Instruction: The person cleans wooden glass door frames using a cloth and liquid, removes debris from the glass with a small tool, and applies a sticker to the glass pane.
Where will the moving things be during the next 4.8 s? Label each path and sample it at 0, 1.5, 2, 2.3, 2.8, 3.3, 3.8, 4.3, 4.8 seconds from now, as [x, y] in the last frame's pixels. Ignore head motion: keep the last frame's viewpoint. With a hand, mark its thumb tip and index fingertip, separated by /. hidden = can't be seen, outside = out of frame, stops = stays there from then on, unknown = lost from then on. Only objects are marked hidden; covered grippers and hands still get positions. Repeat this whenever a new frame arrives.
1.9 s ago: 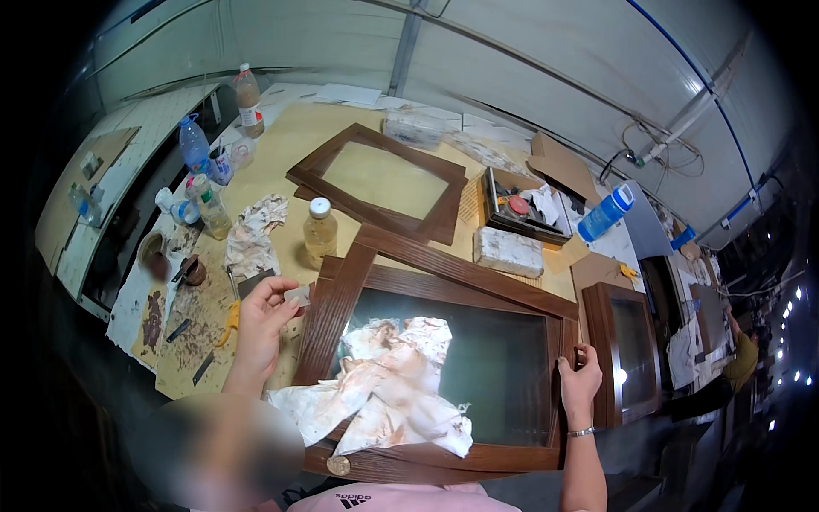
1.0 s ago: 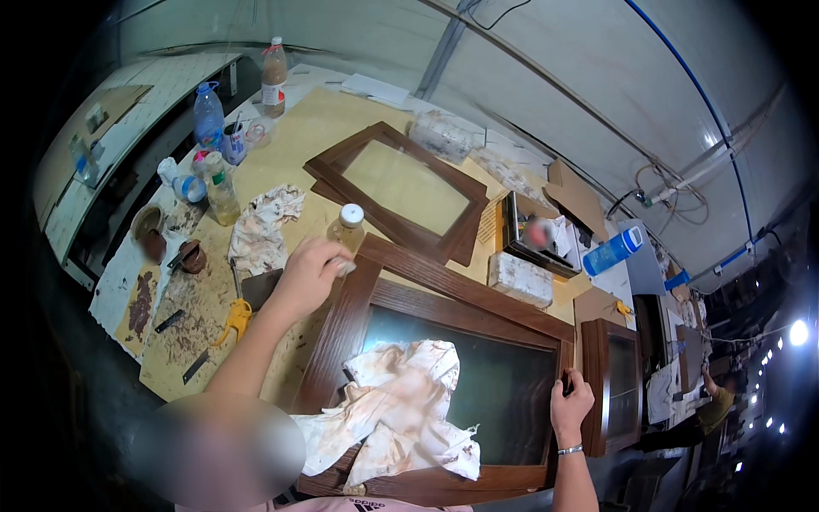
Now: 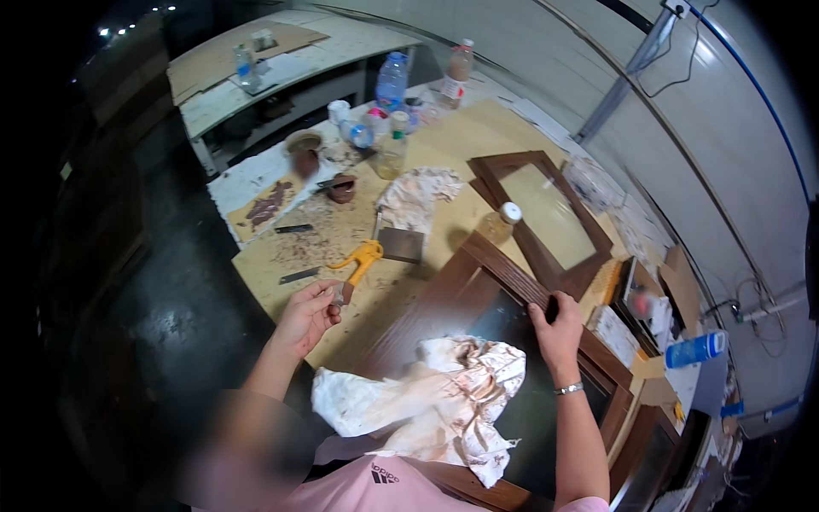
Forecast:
brown wooden door frame with glass pane: [493, 378] [511, 387] [507, 386] [503, 384] [501, 384] [503, 385] [510, 380] [508, 370] [508, 380]
small grey sanding block: [342, 294] [323, 208] [434, 259] [458, 228] [463, 224] [433, 254] [324, 235] [257, 229] [260, 232]
left hand: [328, 290]/[338, 282] [318, 216]/[326, 204] [428, 269]/[439, 253] [453, 242]/[460, 228] [460, 236]/[464, 225] [423, 273]/[432, 259] [315, 228]/[323, 232] [258, 233]/[256, 224] [275, 251]/[272, 230]

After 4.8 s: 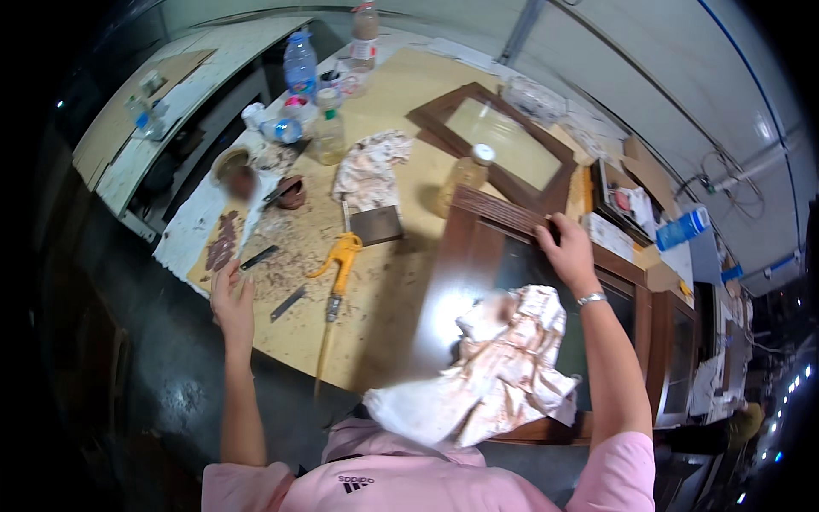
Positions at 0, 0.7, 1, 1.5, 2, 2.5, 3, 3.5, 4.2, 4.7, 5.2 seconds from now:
brown wooden door frame with glass pane: [537, 320] [539, 330] [539, 331] [540, 336] [541, 335] [542, 336] [539, 332] [530, 331] [524, 324] [524, 326] [530, 340]
stained white cloth: [499, 371] [431, 282] [464, 189] [452, 208] [424, 216] [418, 220] [430, 164] [453, 258] [371, 300] [325, 294] [538, 320]
small grey sanding block: [228, 272] [234, 275] [234, 275] [234, 275] [234, 275] [234, 275] [234, 275] [234, 275] [234, 275] [234, 275] [261, 311]
left hand: [255, 286]/[243, 265] [419, 300]/[428, 286] [445, 200]/[443, 192] [449, 194]/[429, 196] [426, 205]/[410, 214] [438, 202]/[418, 211] [403, 124]/[426, 131] [434, 257]/[420, 240] [369, 360]/[363, 335] [330, 329]/[314, 312] [270, 274]/[259, 253]
right hand: [539, 231]/[551, 225] [532, 243]/[548, 234] [533, 243]/[549, 231] [531, 244]/[548, 233] [531, 244]/[547, 234] [531, 245]/[547, 236] [533, 243]/[549, 236] [532, 241]/[549, 231] [536, 235]/[552, 223] [537, 236]/[551, 218] [542, 323]/[540, 298]

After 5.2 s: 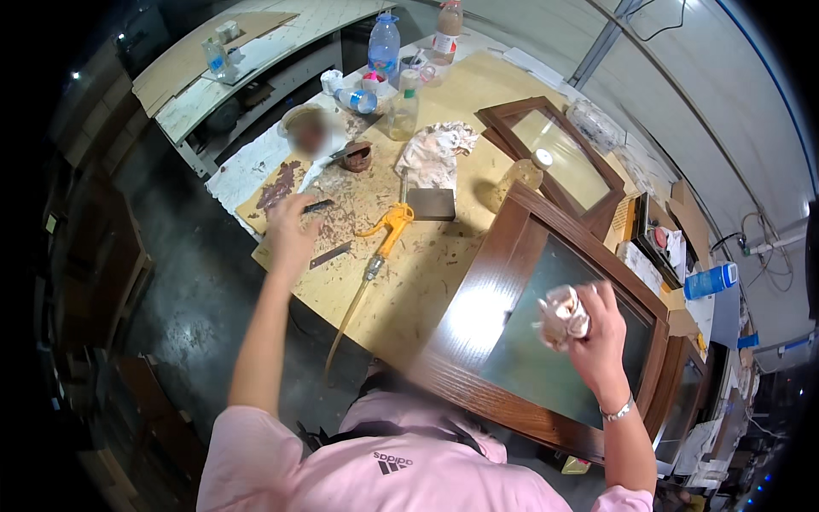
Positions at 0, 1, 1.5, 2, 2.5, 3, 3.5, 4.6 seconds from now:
brown wooden door frame with glass pane: [550, 326] [550, 326] [550, 326] [550, 326] [550, 326] [550, 326] [552, 334] [576, 336]
stained white cloth: [563, 317] [550, 326] [548, 327] [548, 327] [553, 332] [511, 292] [368, 323] [449, 290]
small grey sanding block: [306, 255] [399, 378] [389, 371] [373, 342] [296, 228] stops
left hand: [322, 222]/[316, 200] [390, 385]/[401, 373] [384, 383]/[397, 377] [372, 345]/[376, 329] [295, 217]/[287, 227] [480, 363]/[510, 301] [370, 348]/[384, 331] [438, 285]/[432, 275]
right hand: [567, 319]/[570, 293] [551, 330]/[561, 310] [551, 331]/[561, 310] [552, 331]/[562, 310] [558, 336]/[564, 313] [484, 346]/[501, 294] [502, 412]/[503, 391] [491, 420]/[507, 391]

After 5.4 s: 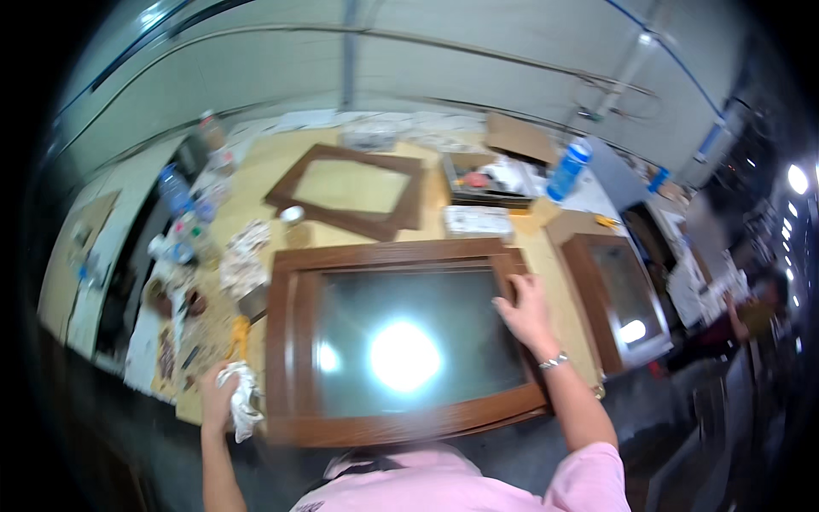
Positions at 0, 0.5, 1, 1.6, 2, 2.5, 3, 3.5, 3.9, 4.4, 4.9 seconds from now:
brown wooden door frame with glass pane: [403, 339] [431, 337] [385, 344] [386, 341] [410, 329] [460, 309] [460, 309] [460, 309] [460, 309] [460, 309] [388, 365]
yellow printed sticker sheet: hidden [511, 256] [511, 256] [498, 259] [497, 263] [487, 259] [484, 263] [494, 257] [502, 262] [503, 267] [493, 272]
white wrapped brick: [479, 223] [479, 223] [479, 223] [479, 223] [479, 223] [479, 223] [479, 223] [460, 227] stops
left hand: [234, 379]/[233, 366] [286, 391]/[269, 350] [265, 377]/[243, 359] [266, 377]/[244, 355] [287, 374]/[262, 341] [510, 369]/[512, 342] [522, 261]/[523, 241] [466, 252]/[486, 221] [479, 246]/[487, 218] [480, 264]/[486, 246] [393, 449]/[382, 427]
right hand: [497, 301]/[511, 279] [504, 294]/[511, 274] [504, 277]/[511, 275] [497, 281]/[504, 277] [511, 300]/[514, 293] [495, 273]/[496, 272] [491, 276]/[486, 280] [496, 275]/[496, 283] [505, 286]/[504, 293] [513, 277]/[514, 275] [504, 269]/[502, 253]

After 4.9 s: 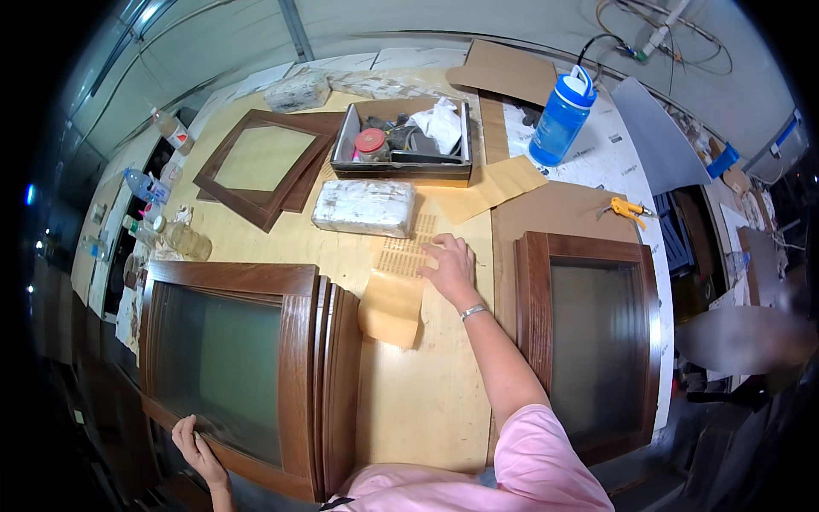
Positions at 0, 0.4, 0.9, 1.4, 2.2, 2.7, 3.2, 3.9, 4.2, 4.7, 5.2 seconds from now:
left hand: [196, 437]/[192, 419] [194, 423]/[192, 421] stops
right hand: [421, 271]/[425, 248] [421, 263]/[424, 247] [424, 263]/[427, 249] [423, 255]/[426, 251] [425, 257]/[428, 261] [424, 261]/[424, 254] [414, 261]/[428, 244] [414, 267]/[414, 247] [418, 256]/[419, 241] stops

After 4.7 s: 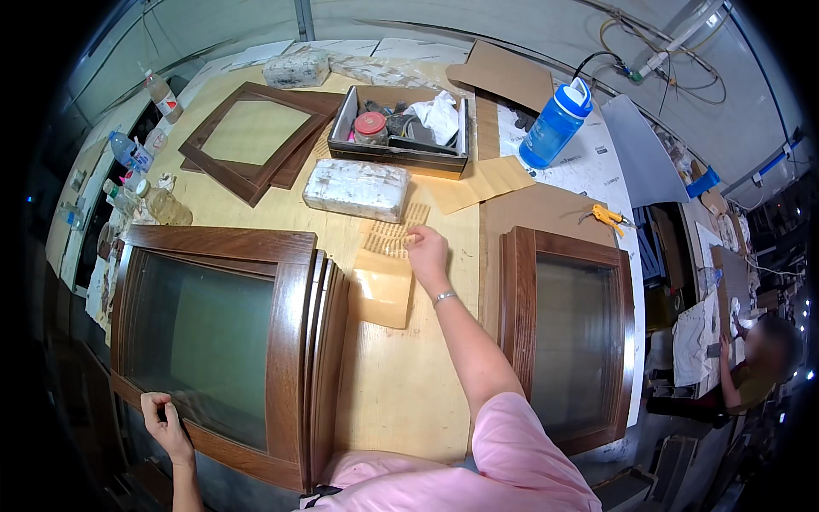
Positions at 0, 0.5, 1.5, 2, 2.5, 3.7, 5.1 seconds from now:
brown wooden door frame with glass pane: [202, 343] [203, 343] [201, 345] [203, 345] [194, 319] stops
yellow printed sticker sheet: [385, 259] [384, 258] [382, 255] [418, 251] [283, 410] [147, 407] [187, 425]
left hand: [166, 404]/[166, 404] [166, 404]/[165, 404] [167, 404]/[166, 405] [170, 402]/[169, 397] [329, 478]/[314, 468] [142, 414]/[124, 378] [177, 421]/[165, 419]
right hand: [410, 244]/[410, 232] [406, 243]/[409, 233] [403, 243]/[406, 249] [433, 275]/[430, 264] [332, 468]/[321, 439] [166, 441]/[172, 420] [199, 422]/[193, 411]

